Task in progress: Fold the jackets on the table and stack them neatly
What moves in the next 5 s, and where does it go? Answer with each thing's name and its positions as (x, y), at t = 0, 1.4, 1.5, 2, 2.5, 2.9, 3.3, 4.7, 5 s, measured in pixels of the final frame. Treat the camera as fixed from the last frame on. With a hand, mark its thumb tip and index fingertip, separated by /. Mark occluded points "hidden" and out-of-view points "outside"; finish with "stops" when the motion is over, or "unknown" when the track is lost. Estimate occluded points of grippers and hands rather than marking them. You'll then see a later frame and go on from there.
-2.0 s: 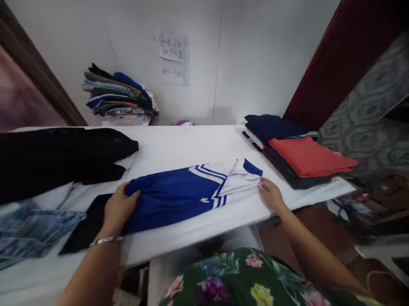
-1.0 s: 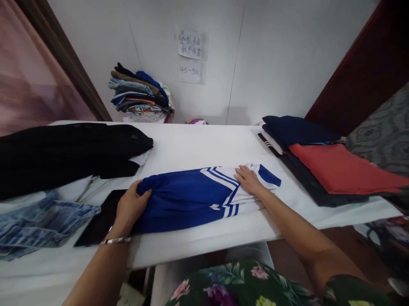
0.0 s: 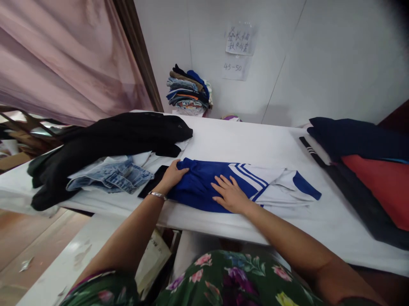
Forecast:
blue and white jacket: (230, 184) (274, 180) (275, 181) (277, 185) (279, 187) (268, 189) (269, 188) (253, 178) (253, 178)
left hand: (188, 168)/(181, 159) (274, 186)/(270, 167) (282, 191)/(278, 172) (287, 196)/(279, 180) (260, 183)/(262, 172) (259, 179)/(253, 168) (252, 171)/(243, 163) (230, 191)/(230, 176) (225, 194)/(231, 183)
right hand: (213, 198)/(209, 184) (309, 172)/(275, 164) (320, 175)/(280, 169) (316, 179)/(298, 176) (253, 190)/(256, 166) (278, 180)/(280, 171) (294, 181)/(299, 175) (270, 206)/(265, 190) (275, 203)/(266, 188)

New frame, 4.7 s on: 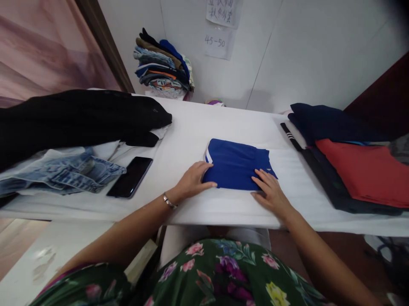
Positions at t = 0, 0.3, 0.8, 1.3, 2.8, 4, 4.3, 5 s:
blue and white jacket: (238, 166) (238, 166) (238, 166) (233, 166) (234, 173) (231, 166) (233, 168) (236, 169)
left hand: (215, 181)/(215, 165) (210, 184)/(216, 173) (200, 183)/(211, 179) (211, 153)/(211, 152) (229, 154)/(224, 146) (216, 155)/(220, 153) (220, 147)/(214, 142) (219, 155)/(215, 152)
right hand: (254, 192)/(250, 176) (258, 188)/(250, 175) (254, 186)/(247, 175) (255, 160)/(255, 150) (247, 149)/(249, 152) (251, 161)/(251, 151) (266, 174)/(266, 167) (279, 179)/(282, 176)

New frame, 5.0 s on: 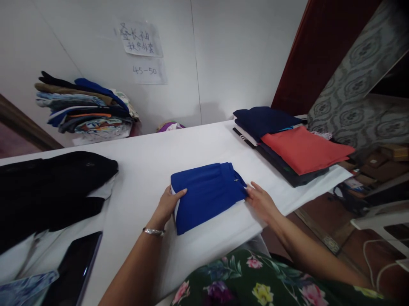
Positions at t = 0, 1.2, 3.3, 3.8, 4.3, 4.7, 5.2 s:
blue and white jacket: (207, 194) (198, 188) (298, 140) (297, 140) (295, 141) stops
black blazer with crest: (45, 189) (45, 189) (45, 189) (45, 189) (45, 189) (45, 189) outside
left hand: (186, 188)/(181, 184) (179, 184)/(181, 185) (193, 188)/(195, 189) (195, 191)/(196, 189) (197, 194)/(197, 192) (197, 197)/(197, 196) (89, 189)/(90, 183)
right hand: (247, 187)/(249, 181) (228, 185)/(217, 187) (312, 144)/(315, 143) (295, 128)/(302, 120) unknown

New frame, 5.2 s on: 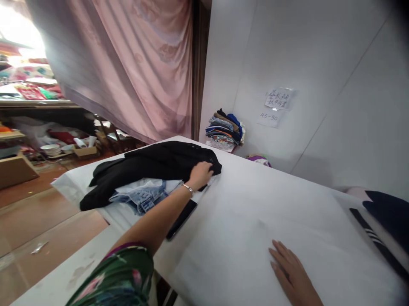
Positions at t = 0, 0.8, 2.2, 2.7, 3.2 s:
black blazer with crest: (153, 166) (141, 160) hidden (300, 255) (277, 243)
left hand: (214, 174)/(215, 170) (189, 121)/(186, 125) unknown

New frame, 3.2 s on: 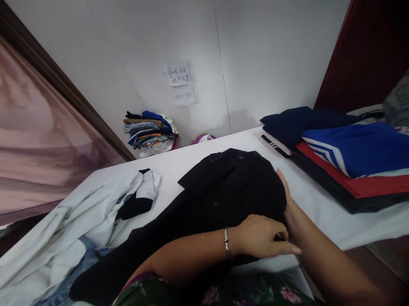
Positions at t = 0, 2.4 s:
black blazer with crest: (204, 212) (196, 208)
right hand: (274, 169)/(260, 169) (269, 167)/(269, 164)

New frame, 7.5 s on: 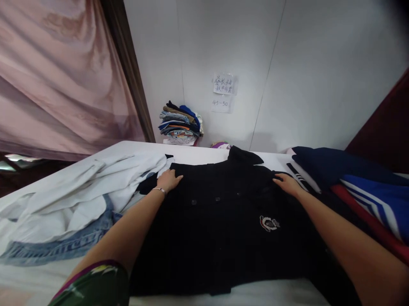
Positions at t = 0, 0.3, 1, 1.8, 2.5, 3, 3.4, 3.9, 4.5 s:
black blazer with crest: (220, 223) (222, 220) (222, 212) (224, 208) (224, 208) (232, 219) (211, 207) (208, 202) (209, 201)
left hand: (182, 175)/(176, 173) (184, 171)/(177, 165) unknown
right hand: (273, 179)/(272, 176) (260, 169)/(262, 166) (262, 165)/(263, 161) (299, 221)/(292, 211) (371, 275)/(378, 262) outside (299, 173)/(296, 151) (297, 224)/(297, 210) (306, 220)/(304, 217)

